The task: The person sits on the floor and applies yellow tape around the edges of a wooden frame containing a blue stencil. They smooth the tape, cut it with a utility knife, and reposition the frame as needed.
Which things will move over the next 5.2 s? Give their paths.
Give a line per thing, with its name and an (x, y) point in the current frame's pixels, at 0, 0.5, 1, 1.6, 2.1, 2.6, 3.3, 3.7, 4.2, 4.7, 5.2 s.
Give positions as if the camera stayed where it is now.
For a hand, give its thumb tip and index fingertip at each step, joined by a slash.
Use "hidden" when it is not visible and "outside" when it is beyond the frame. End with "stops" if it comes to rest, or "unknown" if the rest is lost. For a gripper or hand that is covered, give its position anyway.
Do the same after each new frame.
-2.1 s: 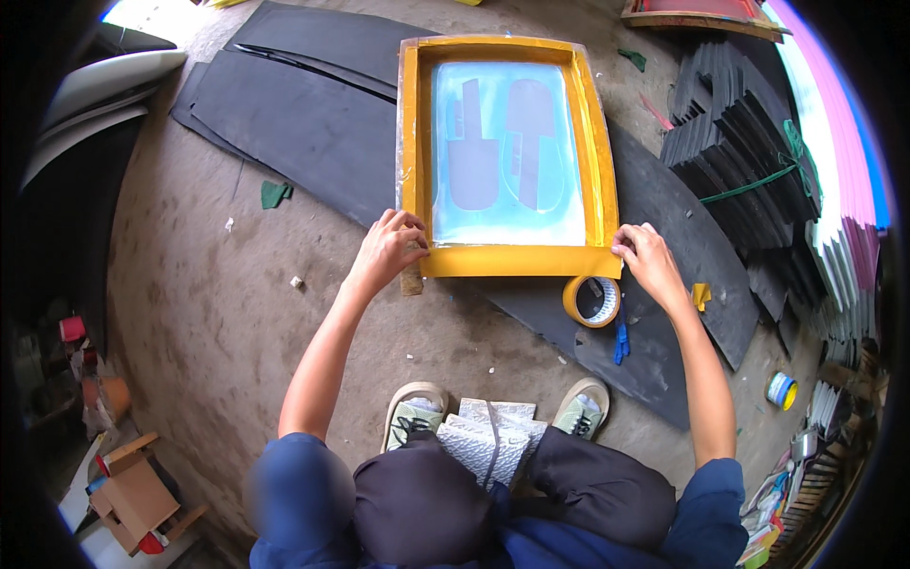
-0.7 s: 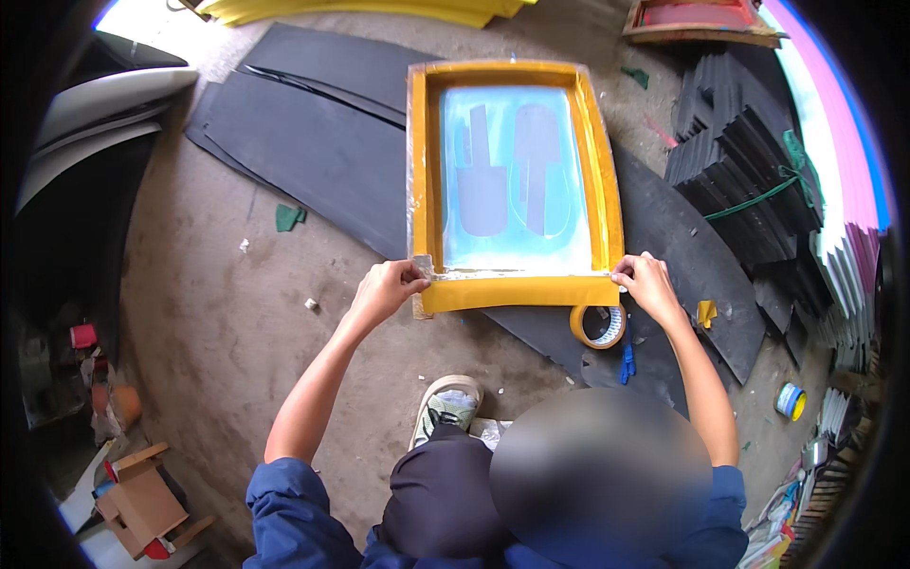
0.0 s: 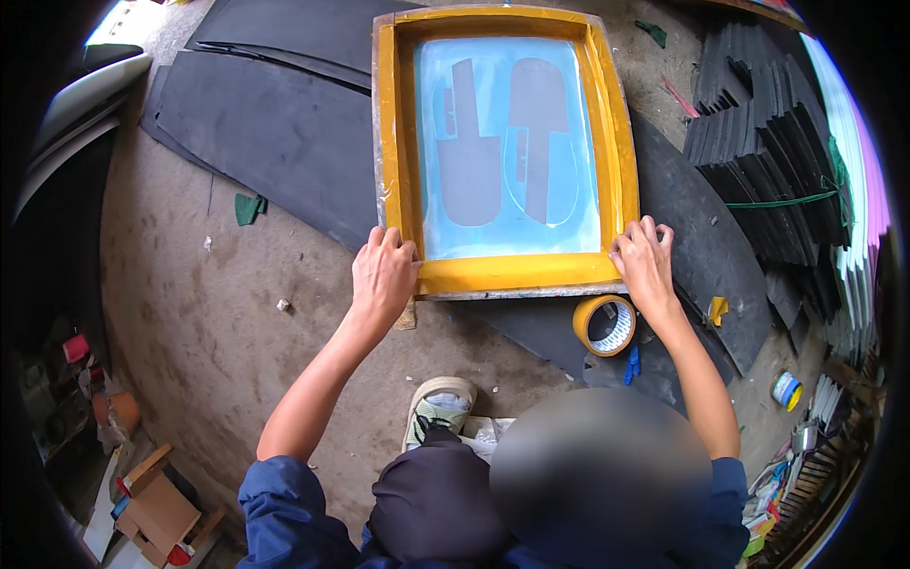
strip of yellow tape: (516, 272) (515, 265) (513, 264) (517, 264) (549, 263) (515, 265) (504, 265) (502, 270) (518, 263) (506, 270) (503, 269)
left hand: (415, 266)/(409, 260) (414, 261)/(411, 254) (412, 259)/(410, 254) (410, 259)/(410, 247) (537, 275)/(542, 241) (608, 304)/(605, 250) (596, 276)/(596, 253) (596, 263)/(592, 236) (442, 217)/(434, 202) (391, 193)/(373, 183) (395, 192)/(378, 182)
right hand: (616, 254)/(620, 249) (615, 251)/(614, 248) (610, 253)/(614, 247) (617, 249)/(612, 231) (630, 220)/(641, 202) (622, 224)/(635, 207) (621, 221)/(635, 206) (620, 223)/(635, 207) (593, 253)/(608, 214) (554, 264)/(555, 223) (527, 265)/(536, 226)

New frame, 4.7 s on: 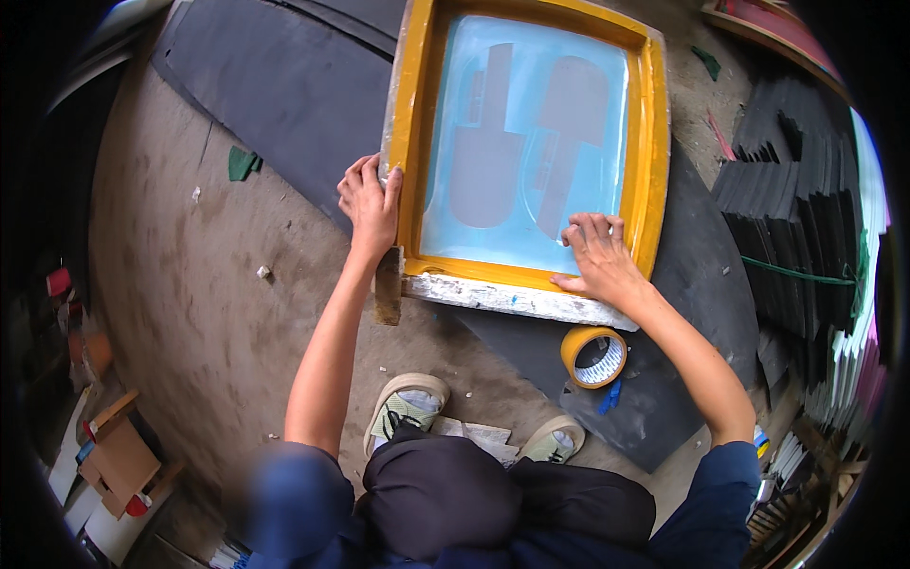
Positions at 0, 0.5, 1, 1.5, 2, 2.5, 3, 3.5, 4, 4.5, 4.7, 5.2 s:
strip of yellow tape: (505, 275) (484, 271) (496, 273) (508, 276) (460, 267) (485, 274) (505, 275) (494, 271) (498, 274) (520, 281) stops
left hand: (397, 171)/(380, 156) (402, 171)/(385, 156) (408, 171)/(392, 155) (413, 172)/(394, 154) (408, 172)/(391, 155) (405, 171)/(389, 157) (404, 172)/(387, 158) (407, 179)/(385, 153) (422, 298)/(434, 268) (414, 288)/(424, 273) (415, 291)/(423, 272) (419, 294)/(430, 265)
right hand: (556, 280)/(567, 237) (528, 275)/(547, 237) (428, 257)/(435, 212) (439, 249)/(447, 220) (493, 283)/(498, 280) (436, 282)/(443, 274) (423, 282)/(428, 276) (555, 300)/(554, 291) (510, 292)/(511, 284) (585, 307)/(588, 294) (590, 322)/(599, 296) (596, 320)/(604, 294)

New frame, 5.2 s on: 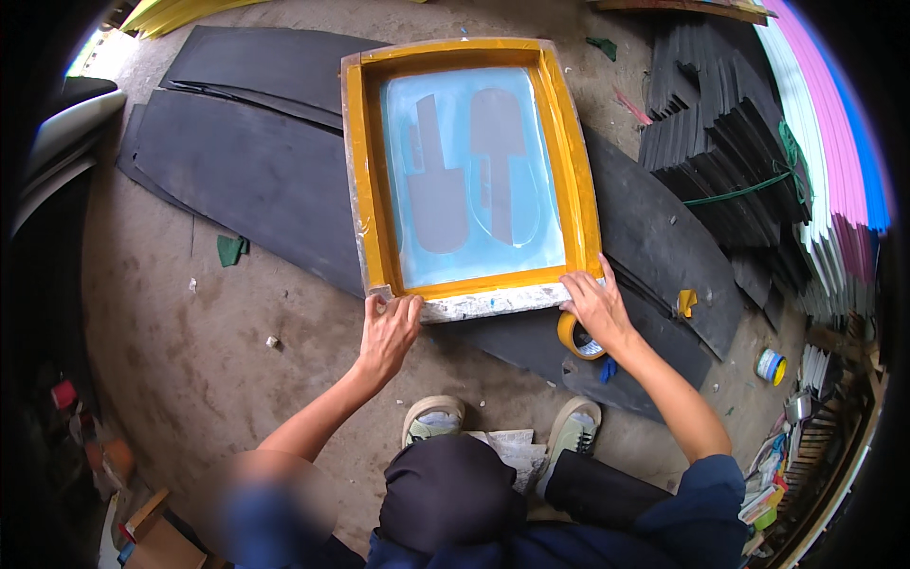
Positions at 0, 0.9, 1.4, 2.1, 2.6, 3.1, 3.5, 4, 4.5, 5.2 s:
small white tape scrap: hidden hidden hidden (516, 281) (517, 276) (521, 276) (549, 271) (551, 341) stops
left hand: (412, 327)/(415, 299) (465, 323)/(475, 290) (468, 319)/(475, 293) (470, 318)/(473, 293) (470, 318)/(474, 293) (490, 319)/(492, 289) (508, 313)/(514, 289) (505, 309)/(514, 286) (526, 314)/(548, 269) (535, 260)/(544, 245)
right hand: (569, 302)/(568, 278) (499, 294)/(497, 288) (504, 287)/(508, 282) (517, 275)/(518, 275) (522, 264)/(522, 265) (523, 259)/(522, 262) (555, 248)/(553, 249) (569, 336)/(567, 335) (564, 310)/(557, 276) (598, 239)/(614, 221)

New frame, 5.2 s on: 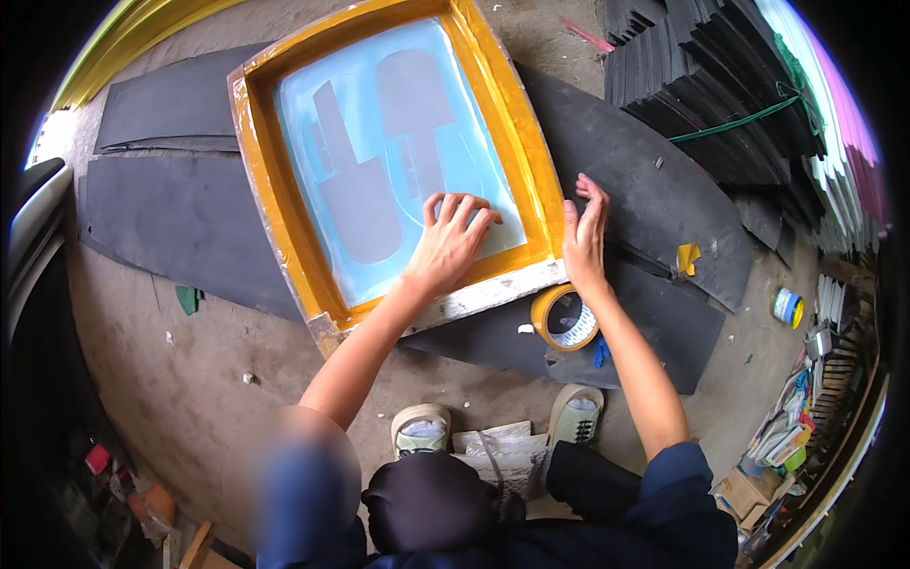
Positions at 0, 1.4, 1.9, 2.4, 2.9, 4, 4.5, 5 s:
wooden frame with blue stencil: (398, 162) (393, 163) (392, 137) (423, 143) (423, 143) (390, 144) (391, 142) (399, 142)
roll of yellow tape: (566, 317) (566, 317) (566, 317) (564, 305) (537, 323) (489, 348) stops
grayish translucent tape scrap: hidden hidden hidden hidden hidden (394, 272) (431, 245) (545, 277)
left hand: (491, 242)/(498, 222) (373, 334)/(373, 304) (388, 288)/(392, 261) (544, 313)/(526, 273) (506, 323)/(497, 295) (373, 306)/(350, 275) (373, 307)/(350, 277) (395, 299)/(379, 285)
right hand: (566, 203)/(583, 177) (492, 261)/(489, 226) (546, 235)/(533, 216) (582, 322)/(593, 284) (562, 336)/(551, 309) (391, 283)/(388, 276) (409, 253)/(406, 248) (527, 318)/(537, 311)

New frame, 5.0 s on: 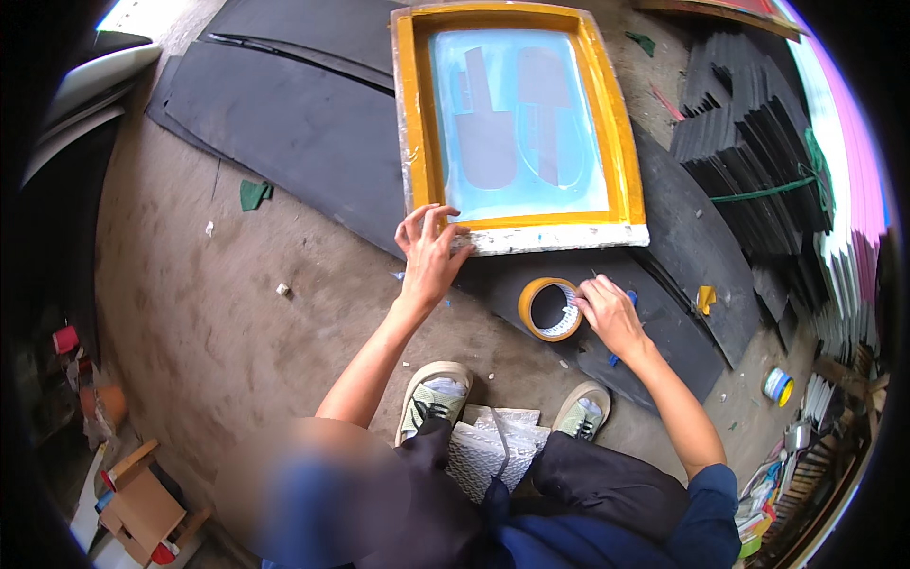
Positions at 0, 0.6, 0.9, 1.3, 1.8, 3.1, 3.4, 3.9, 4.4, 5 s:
blue utility knife: (630, 302) (633, 298) (583, 241) (569, 239) (573, 243) (578, 236) (597, 244) (582, 241) (567, 247) (557, 249)
right hand: (576, 300)/(586, 296) (621, 308)/(631, 294) (587, 249)/(587, 254) (567, 246)/(572, 259) (574, 247)/(577, 258) (570, 247)/(566, 256) (583, 270)/(597, 228) (579, 260)/(580, 258) (567, 253)/(571, 272) (556, 253)/(560, 277)

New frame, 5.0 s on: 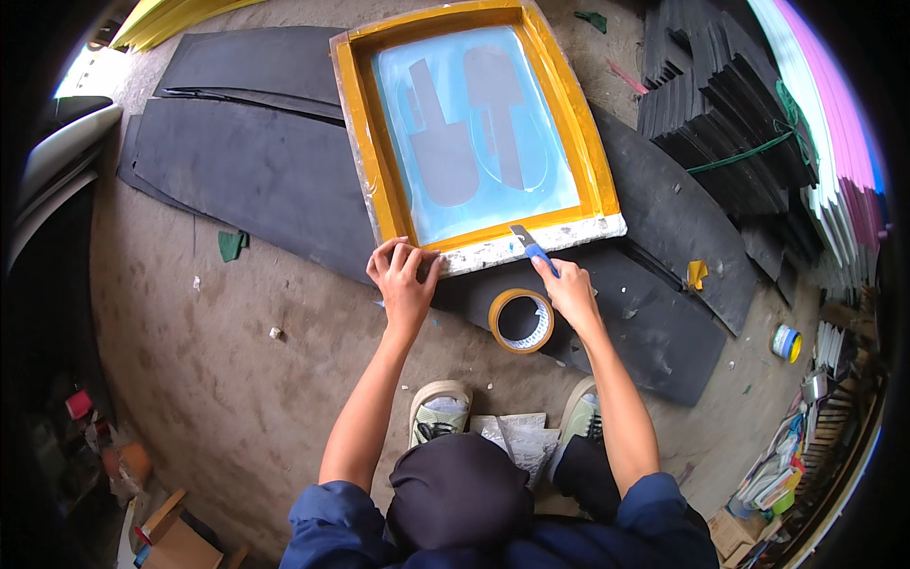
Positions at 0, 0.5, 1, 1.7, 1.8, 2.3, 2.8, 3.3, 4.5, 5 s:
blue utility knife: (535, 252) (520, 250) (532, 246) (524, 252) (538, 247) (530, 254) (526, 256) (503, 247) (497, 252) (512, 260)
right hand: (535, 256)/(544, 278) (524, 257)/(535, 276) (535, 254)/(545, 271) (524, 259)/(535, 280) (535, 254)/(546, 276) (530, 259)/(538, 282) (525, 261)/(534, 283) (502, 256)/(515, 278) (500, 262)/(511, 282) (512, 267)/(525, 278)

